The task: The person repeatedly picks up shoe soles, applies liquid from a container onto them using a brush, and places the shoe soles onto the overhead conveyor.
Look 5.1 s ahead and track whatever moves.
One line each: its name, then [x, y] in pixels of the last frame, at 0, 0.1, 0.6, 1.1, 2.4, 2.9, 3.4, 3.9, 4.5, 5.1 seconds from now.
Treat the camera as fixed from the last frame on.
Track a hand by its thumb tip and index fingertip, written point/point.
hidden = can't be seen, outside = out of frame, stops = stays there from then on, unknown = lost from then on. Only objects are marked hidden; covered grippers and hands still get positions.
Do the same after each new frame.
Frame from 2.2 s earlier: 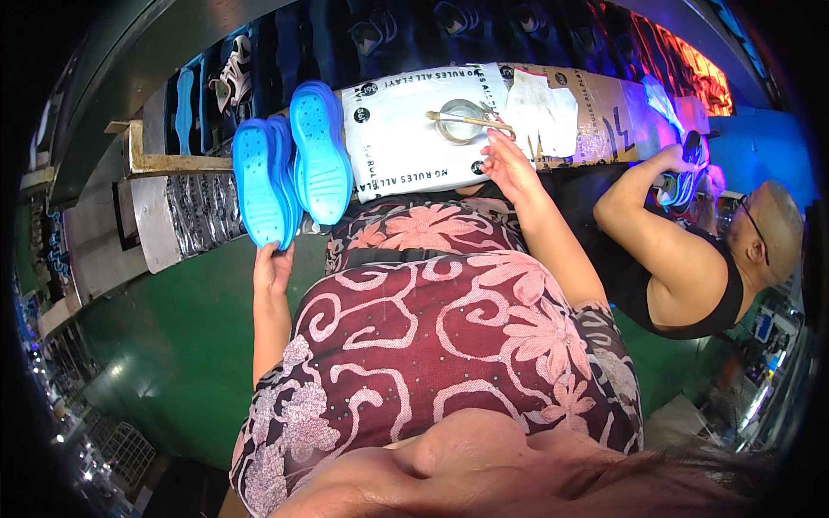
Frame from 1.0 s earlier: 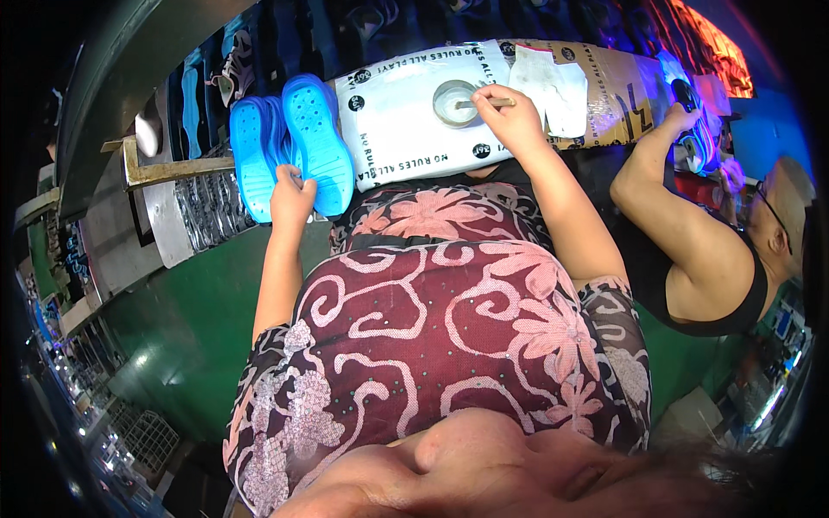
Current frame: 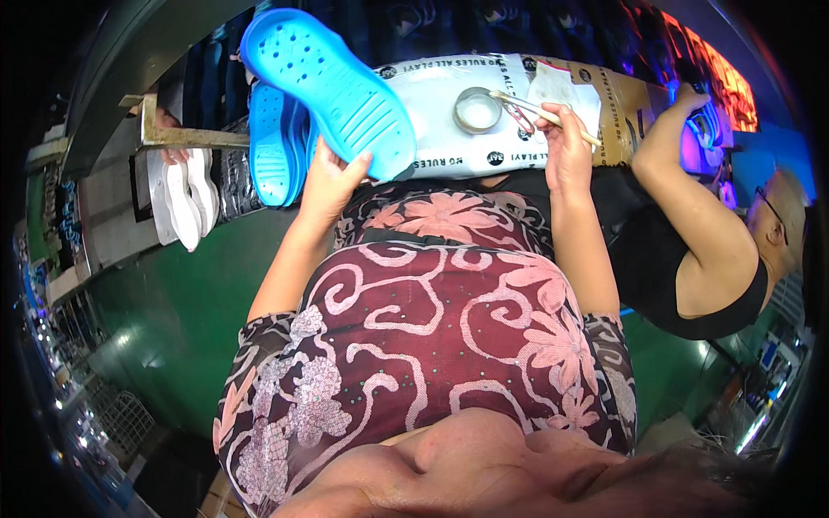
wooden-handled brush: [547, 115] [538, 119] [472, 155] [471, 155] [473, 155] [517, 151] [525, 149] [543, 154] [531, 147] [507, 135]
blue shoe sole: [332, 93] [327, 81] [334, 71] [336, 80] [348, 113] [309, 82] [369, 108] [384, 94] hidden hidden
blue shoe sole: [271, 148] [271, 148] [271, 148] [271, 148] [271, 148] [271, 148] [271, 148] [271, 148] [271, 148] [256, 133]
left hand: [372, 153]/[351, 117] [373, 142]/[351, 108] [382, 137]/[356, 106] [384, 143]/[357, 110] [394, 151]/[394, 128] [377, 134]/[356, 106] [367, 139]/[374, 132] [355, 134]/[370, 135] outside [240, 168]/[221, 167]
right hand: [564, 110]/[544, 106] [559, 112]/[537, 110] [469, 149]/[462, 148] [473, 150]/[467, 149] [466, 147]/[464, 153] [525, 141]/[507, 144] [549, 136]/[526, 140] [545, 136]/[523, 141] [552, 137]/[531, 142] [523, 123]/[502, 128]

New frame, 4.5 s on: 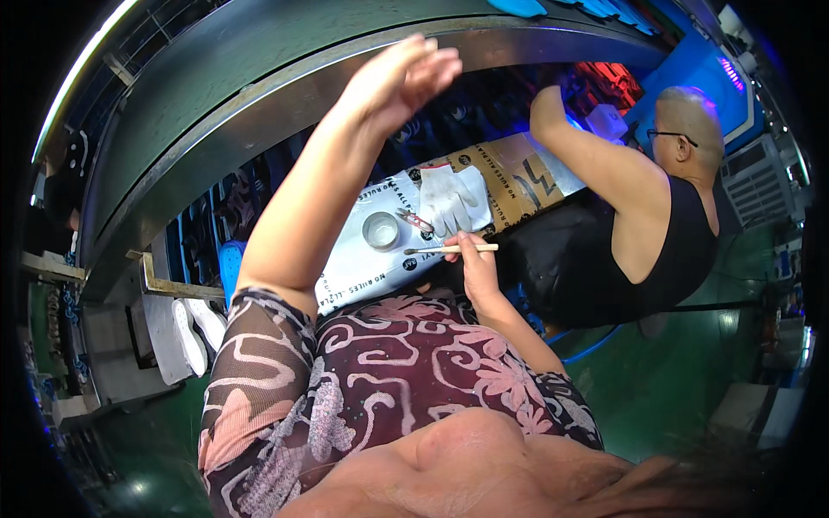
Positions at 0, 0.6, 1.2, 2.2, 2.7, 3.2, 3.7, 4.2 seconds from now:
wooden-handled brush: [451, 249] [430, 247] [445, 243] [400, 272] [400, 272] [402, 275] [404, 276] [415, 265]
blue shoe sole: [232, 265] [237, 293] [236, 291] [300, 235] [307, 239] [300, 245] [294, 264] [306, 266]
left hand: [429, 44]/[434, 44] [229, 324]/[212, 324] [229, 326]/[237, 326] [331, 280]/[312, 262] [335, 282]/[317, 266] [335, 284]/[323, 275] [338, 280]/[328, 262] [340, 274]/[331, 257]
right hand: [462, 233]/[448, 244] [436, 232]/[423, 243] [453, 226]/[443, 236] [394, 266]/[394, 272] [392, 269]/[395, 272] [398, 271]/[399, 274] [399, 269]/[399, 274] [408, 259]/[409, 264]

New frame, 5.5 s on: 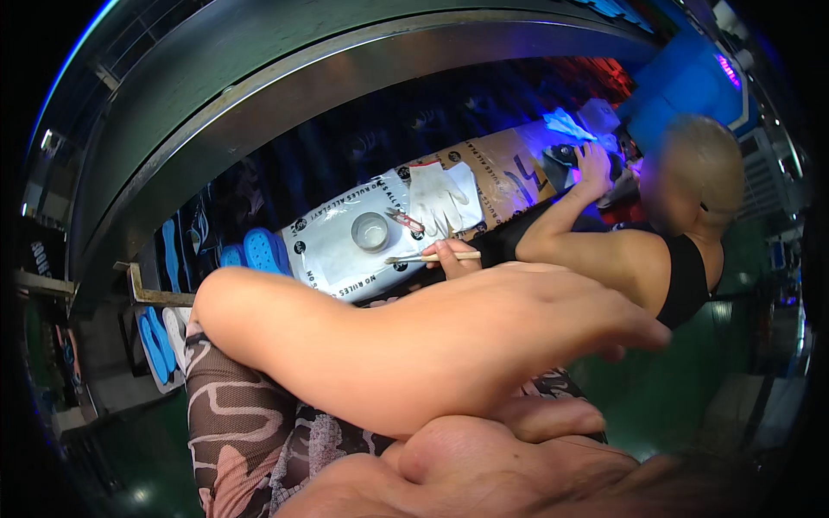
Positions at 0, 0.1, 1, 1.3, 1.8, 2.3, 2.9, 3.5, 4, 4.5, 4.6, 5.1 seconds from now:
wooden-handled brush: [433, 258] [436, 257] [428, 250] [440, 253] [459, 251] [471, 251] [468, 248] [502, 203] [506, 96] [518, 111] [516, 105] [510, 100]
blue shoe sole: hidden hidden hidden outside outside outside outside [437, 23] [439, 38] [439, 40] [449, 39] [454, 39]
left hand: [562, 438]/[630, 355] [475, 451]/[565, 331] [263, 293]/[254, 285] [257, 287]/[251, 282] [273, 252]/[267, 253] outside outside [418, 72]/[414, 53] [419, 99]/[414, 83] [419, 100]/[411, 87] stops
right hand: [441, 243]/[430, 255] [443, 245]/[430, 257] [427, 238]/[413, 249] [446, 240]/[432, 250] [463, 240]/[450, 248] [471, 241]/[458, 248] [474, 240]/[460, 246] [520, 182]/[494, 193] [472, 83]/[489, 88] [494, 84]/[499, 92] [486, 82]/[498, 87] [489, 76]/[496, 88]

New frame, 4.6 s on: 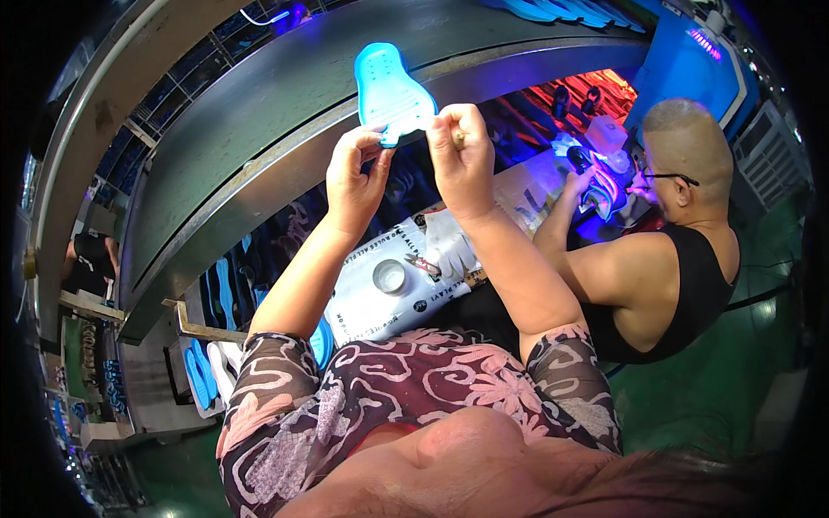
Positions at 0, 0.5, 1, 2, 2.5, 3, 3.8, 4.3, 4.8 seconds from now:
wooden-handled brush: [459, 137] [458, 134] [470, 190] [482, 256] [439, 264] [435, 266] [447, 265] [447, 266] [417, 281]
blue shoe sole: [392, 95] [393, 94] [476, 48] [538, 16] hidden hidden hidden hidden hidden
blue shoe sole: [309, 315] [309, 315] [309, 315] [309, 315] [309, 315] [309, 315] [330, 298] [327, 288] [316, 265]
blue shoe sole: [272, 321] [272, 321] [272, 321] [272, 321] [272, 321] [294, 317] [299, 303] stops
left hand: [389, 150]/[379, 139] [391, 152]/[380, 143] [451, 71]/[452, 58] [494, 98]/[494, 115] [307, 355]/[302, 343] [295, 343]/[288, 339] [324, 332]/[316, 332] [320, 320]/[323, 318] [361, 301]/[351, 290]
right hand: [426, 124]/[441, 126] [433, 118]/[444, 126] [493, 215]/[486, 239] [493, 235]/[479, 248] [472, 246]/[443, 256] [456, 251]/[439, 263] [456, 252]/[446, 261] [456, 251]/[448, 261] [415, 271]/[410, 281]

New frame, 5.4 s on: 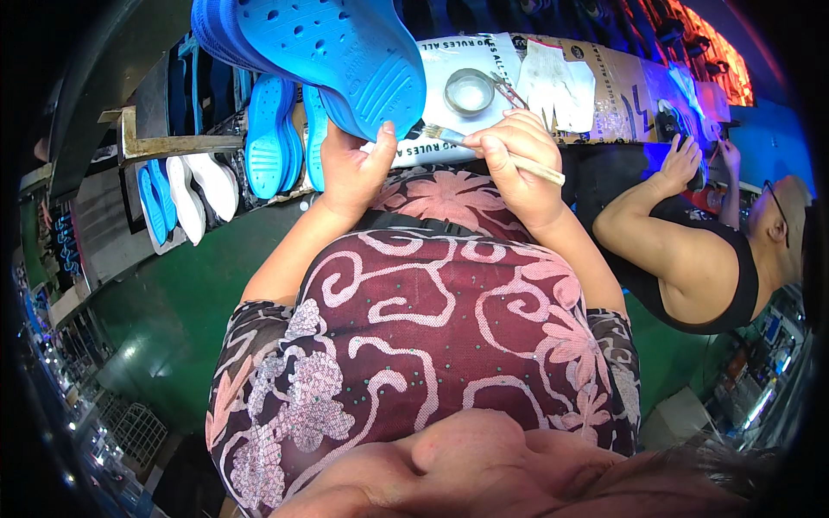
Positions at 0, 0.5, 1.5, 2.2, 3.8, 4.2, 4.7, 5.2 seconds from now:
wooden-handled brush: [495, 152] [497, 151] [490, 147] [508, 148] [521, 135] [521, 133] stops
blue shoe sole: [339, 58] [347, 60] [299, 81] [294, 88] hidden hidden hidden hidden
blue shoe sole: [268, 135] [268, 135] [268, 135] [268, 135] [250, 135] [265, 139] [272, 133] [301, 106]
left hand: [391, 126]/[368, 95] [394, 131]/[373, 97] [388, 122]/[368, 101] [388, 116]/[367, 87] [237, 161]/[219, 146] [261, 161]/[255, 157] [275, 161]/[258, 155] [322, 158]/[313, 138]
right hand: [484, 139]/[478, 143] [483, 139]/[481, 140] [479, 137]/[473, 141] [510, 135]/[493, 143] [529, 121]/[503, 128] [541, 116]/[510, 123] [559, 111]/[518, 117] [537, 113]/[510, 118]

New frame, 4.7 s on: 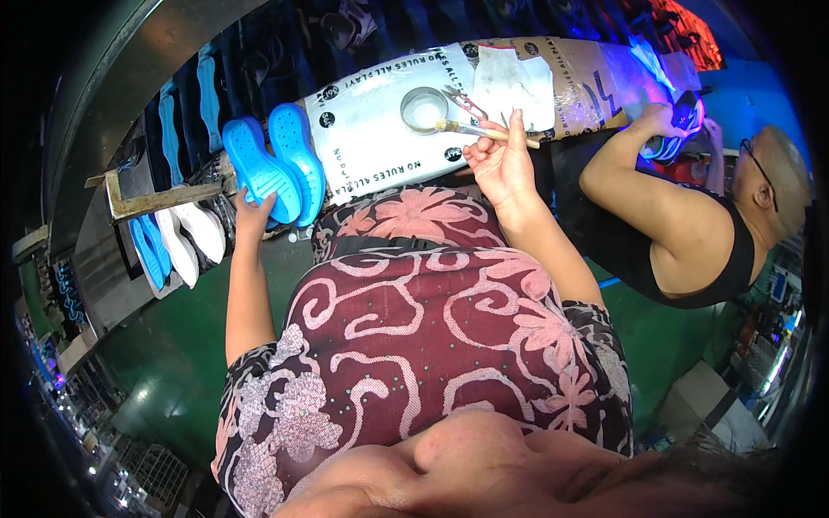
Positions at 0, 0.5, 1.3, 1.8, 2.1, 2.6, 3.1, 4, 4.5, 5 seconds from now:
wooden-handled brush: [487, 133] [480, 136] [447, 170] [449, 166] [433, 172] [435, 175] [456, 165] [469, 160] [443, 175] [502, 164]
blue shoe sole: [262, 170] [282, 143] [291, 104] [294, 107] [269, 109] [250, 117] [258, 110] [286, 103] [259, 114] [254, 50]
left hand: [266, 196]/[250, 192] [304, 189]/[296, 172] [338, 156]/[314, 129] [339, 161]/[319, 135] [338, 157]/[316, 135] [337, 155]/[315, 134] [334, 150]/[305, 127] [343, 155]/[315, 128] [341, 155]/[319, 132] [325, 137]/[296, 88]
right hand: [521, 112]/[483, 125] [496, 118]/[472, 128] [435, 160]/[431, 163] [432, 158]/[429, 158] [418, 165]/[419, 166] [418, 166]/[419, 166] [437, 153]/[433, 157] [447, 148]/[447, 151] [419, 171]/[425, 168] [492, 143]/[478, 156]

